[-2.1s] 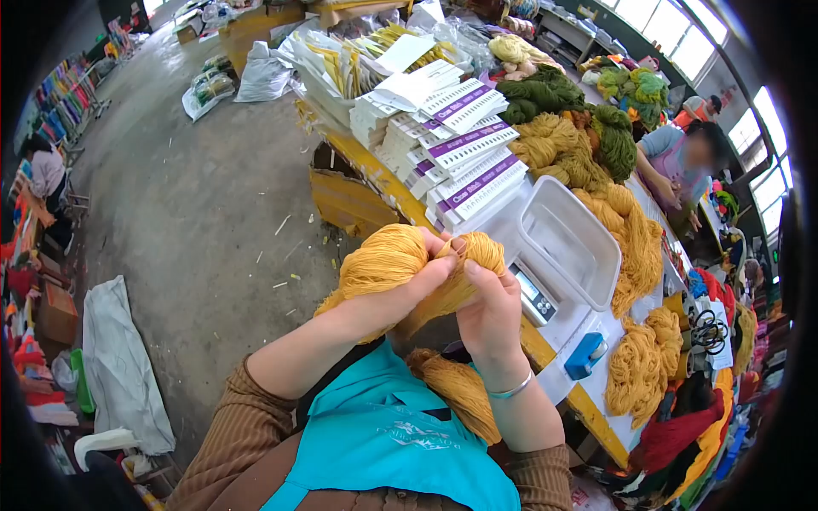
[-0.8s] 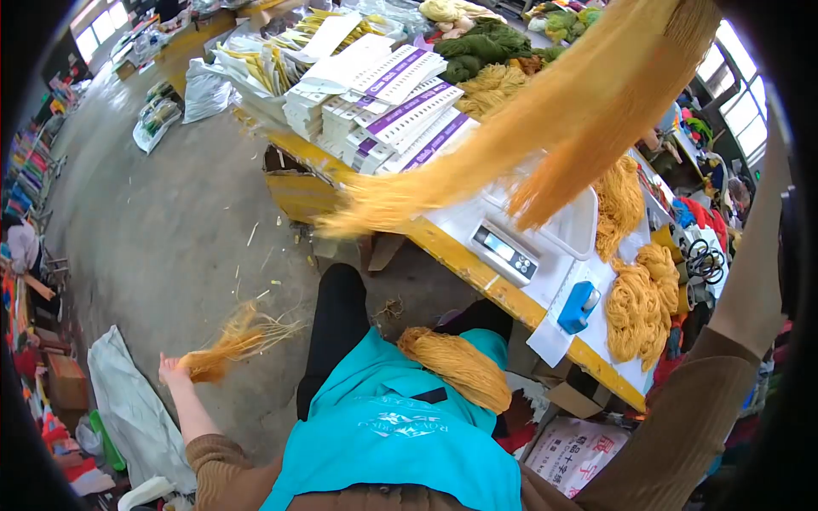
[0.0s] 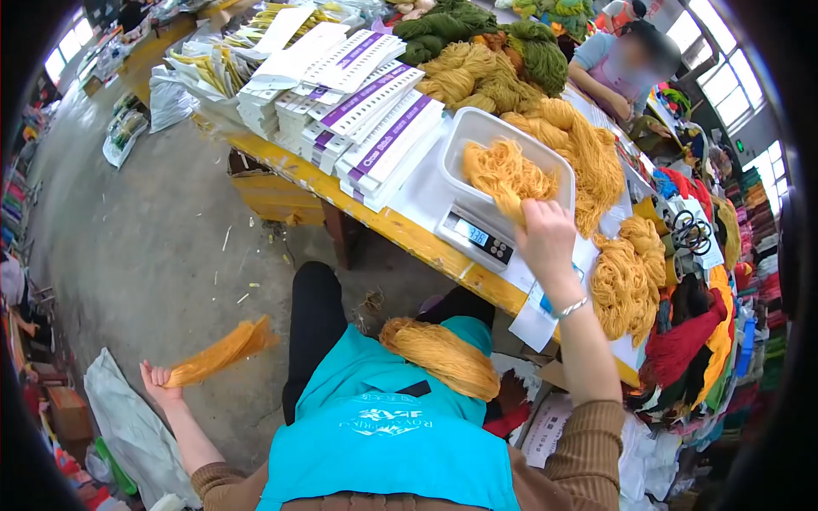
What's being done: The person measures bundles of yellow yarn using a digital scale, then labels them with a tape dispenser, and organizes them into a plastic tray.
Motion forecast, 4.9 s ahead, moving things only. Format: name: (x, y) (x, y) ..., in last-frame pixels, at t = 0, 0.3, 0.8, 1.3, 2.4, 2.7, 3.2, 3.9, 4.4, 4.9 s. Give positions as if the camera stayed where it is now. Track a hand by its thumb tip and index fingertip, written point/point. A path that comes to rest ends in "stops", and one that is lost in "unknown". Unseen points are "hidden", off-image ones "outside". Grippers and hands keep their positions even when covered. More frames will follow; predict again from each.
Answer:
yellow yarn bundle: (505, 172) (506, 177) (506, 177) (505, 179) (390, 356) (428, 384) (437, 375) (438, 367) stops
yellow yarn bundle: (224, 353) (226, 330) (208, 344) (219, 339) (309, 317) (367, 341) (381, 340) (385, 334) (387, 331) (396, 334)
blue tape dispenser: (550, 301) (550, 301) (550, 301) (550, 301) (550, 301) (550, 301) (570, 285) (565, 282) (558, 293) (558, 293)
left hand: (139, 366)/(142, 359) (142, 333)/(147, 316) (128, 330)/(128, 304) (130, 336)/(130, 306) (373, 305)/(404, 299) (414, 365)/(409, 392) (423, 366)/(412, 387) (420, 357)/(414, 382) stops
right hand: (524, 223)/(528, 215) (525, 247)/(541, 216) (518, 258)/(532, 217) (524, 223)/(527, 216) (404, 357)/(411, 341) (451, 392)/(446, 371) (555, 291)/(586, 276) (558, 290)/(585, 274) (566, 329)/(568, 331) (546, 346)/(552, 336)

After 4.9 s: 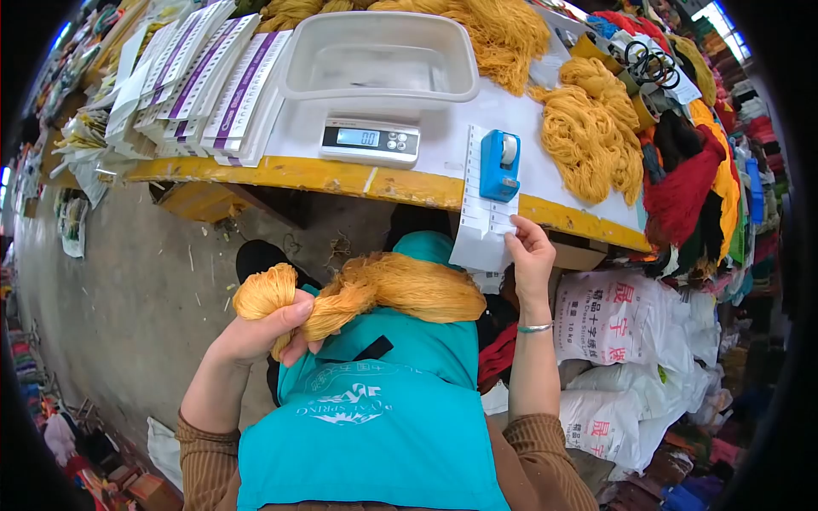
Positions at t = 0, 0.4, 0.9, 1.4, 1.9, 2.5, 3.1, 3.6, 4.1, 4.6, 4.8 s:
yellow yarn bundle: (332, 310) (330, 307) (331, 303) (329, 257) (315, 266) (316, 299) (321, 297) (292, 278) (312, 265) (308, 262) (306, 262)
yellow yarn bundle: (266, 291) (265, 290) (269, 286) (262, 271) (252, 278) (243, 295) (243, 281) (241, 298) (237, 289) stops
small white label: hidden hidden (507, 234) (389, 265) (315, 276) (309, 260) (301, 313) (303, 272) hidden hidden hidden
left hand: (305, 303)/(318, 337) (303, 296)/(324, 326) (308, 292)/(321, 325) (314, 263)/(331, 289) (304, 263)/(310, 294) (306, 288)/(300, 267) (295, 289)/(294, 308) (300, 279)/(299, 268) (295, 271)/(293, 267) (288, 266)/(290, 263) (286, 265)/(290, 265)
right hand: (509, 234)/(512, 219) (513, 232)/(517, 221) (512, 233)/(513, 231) (401, 267)/(400, 259) (329, 269)/(328, 211) (320, 263)/(300, 238) (324, 310)/(303, 302) (311, 272)/(311, 265) (524, 184)/(520, 182) (513, 168)/(516, 174) (519, 162)/(523, 165)

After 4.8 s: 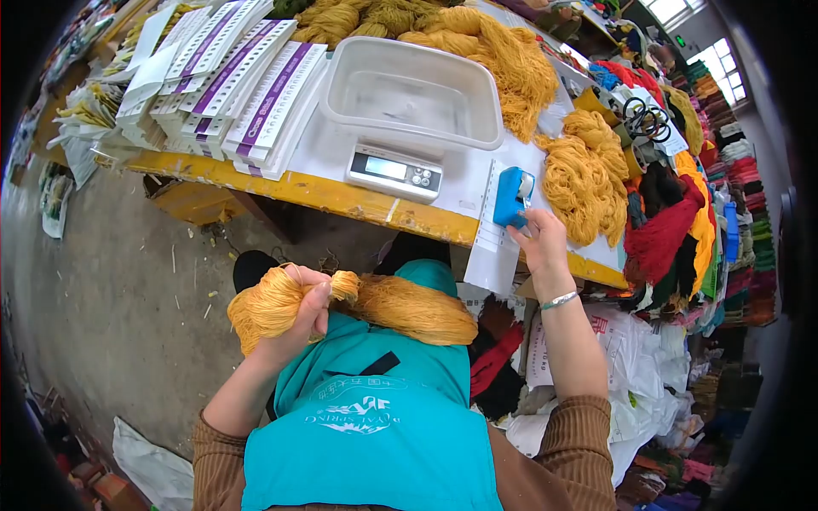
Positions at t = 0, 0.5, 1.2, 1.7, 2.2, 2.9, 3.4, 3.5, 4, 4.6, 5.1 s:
yellow yarn bundle: (344, 286) (339, 281) (309, 318) (307, 316) (300, 328) (302, 325) (359, 331) (380, 336) (465, 344) (325, 343) (325, 343)
yellow yarn bundle: (268, 304) (261, 300) (265, 290) (269, 294) (256, 307) (257, 307) (290, 305) (278, 309) (238, 285) (256, 311) (236, 312)
small white label: hidden hidden (328, 274) (331, 278) hidden hidden (395, 317) (444, 329) (568, 353) hidden hidden
left hand: (324, 288)/(327, 288) (319, 276)/(321, 278) (318, 259)/(326, 272) (332, 281)/(335, 276) (324, 295)/(320, 297) (322, 302)/(314, 293) (346, 343)/(356, 323) (337, 356)/(348, 313) (276, 313)/(287, 283) (300, 351)/(311, 270) (221, 326)/(251, 295)
right hand: (529, 209)/(531, 211) (519, 229)/(517, 230) (341, 265)/(333, 262) (339, 265)/(337, 259) (339, 284)/(335, 267) (338, 318)/(332, 308) (428, 315)/(410, 295) (472, 329)/(462, 311) (626, 352)/(630, 342) (334, 344)/(320, 293) (251, 317)/(233, 302)

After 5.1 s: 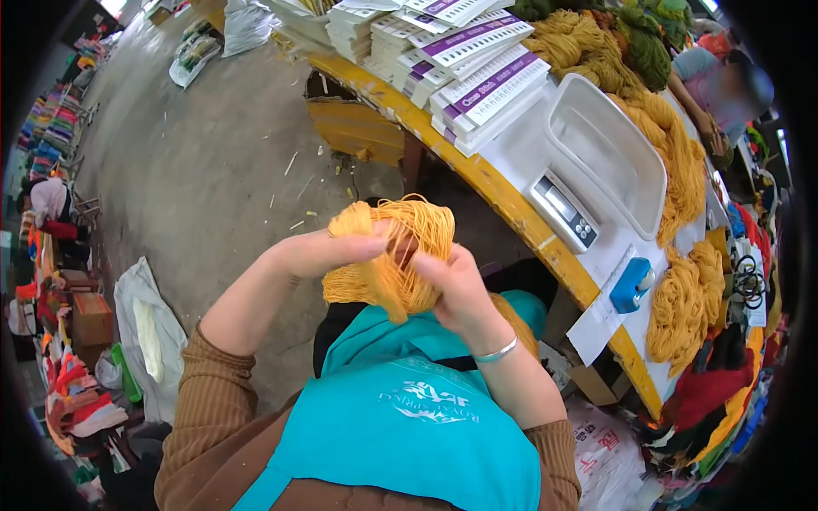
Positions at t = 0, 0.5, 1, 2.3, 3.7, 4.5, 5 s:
yellow yarn bundle: (399, 249) (416, 231) (410, 222) (334, 161) (675, 89) (617, 148) (621, 153)
left hand: (383, 254)/(416, 242) (407, 222)/(426, 226) (408, 232)/(410, 228) (174, 354)/(175, 356) (197, 280)/(202, 285) (210, 262)/(215, 269) (223, 240)/(228, 247)
right hand: (415, 262)/(398, 239) (423, 235)/(417, 215) (418, 229)/(411, 209) unknown

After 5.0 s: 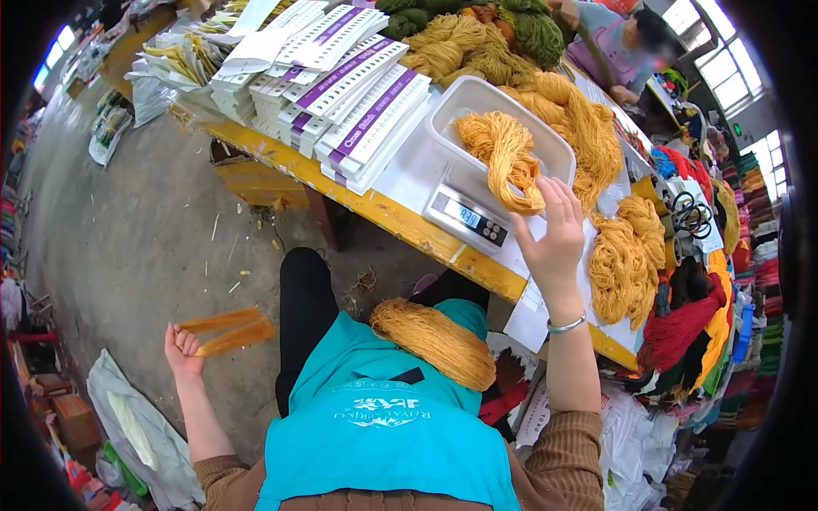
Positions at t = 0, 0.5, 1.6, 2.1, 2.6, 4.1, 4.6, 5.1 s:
yellow yarn bundle: (504, 153) (499, 148) (481, 166) (481, 166) (481, 166) (507, 160) (510, 166) (501, 153)
thin yellow yarn bundle: (227, 332) (232, 321) (269, 283) (253, 284) (236, 294) (226, 332) (225, 344) (229, 338)
left hand: (168, 324)/(175, 330) (169, 306)/(180, 307) (285, 301)/(289, 265) (256, 313)/(275, 284) (149, 329)/(152, 338) (167, 344)/(172, 348) (172, 332)/(176, 338) (175, 330)/(179, 337)
right hand: (524, 214)/(544, 182) (509, 197)/(509, 173) (301, 305)/(299, 294) (287, 303)/(288, 295) outside (531, 180)/(540, 185) (528, 223)/(554, 183) (526, 192)/(530, 186)

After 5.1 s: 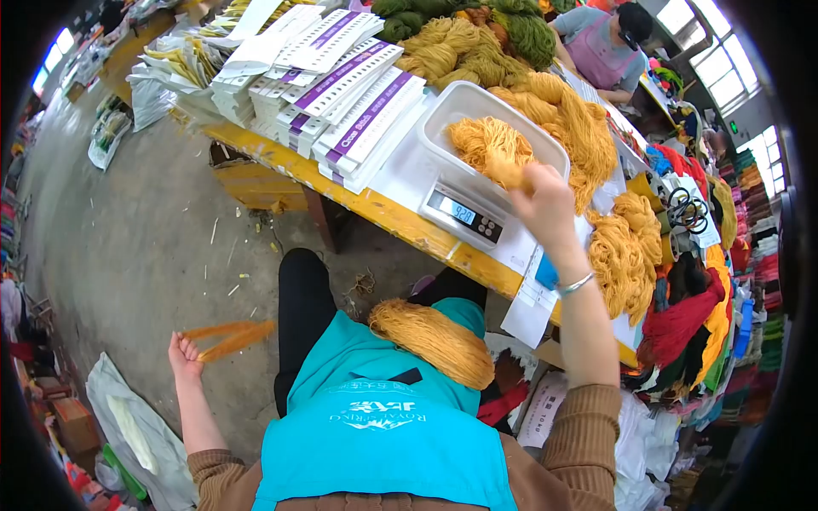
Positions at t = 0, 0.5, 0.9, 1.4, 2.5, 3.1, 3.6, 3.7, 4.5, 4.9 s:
yellow yarn bundle: (493, 149) (587, 82) (605, 177) (354, 278) (389, 277) stops
thin yellow yarn bundle: (227, 339) (219, 328) (227, 322) (266, 294) (310, 286) (317, 284) (307, 275) (318, 280) (314, 275) (329, 282)
left hand: (174, 331)/(178, 337) (163, 311)/(170, 316) (148, 297)/(160, 282) (332, 303)/(336, 283) (359, 291)/(363, 290) (366, 289)/(363, 292) (344, 273)/(349, 275) (365, 286)/(369, 280) (358, 279)/(359, 280) (378, 296)/(376, 294)

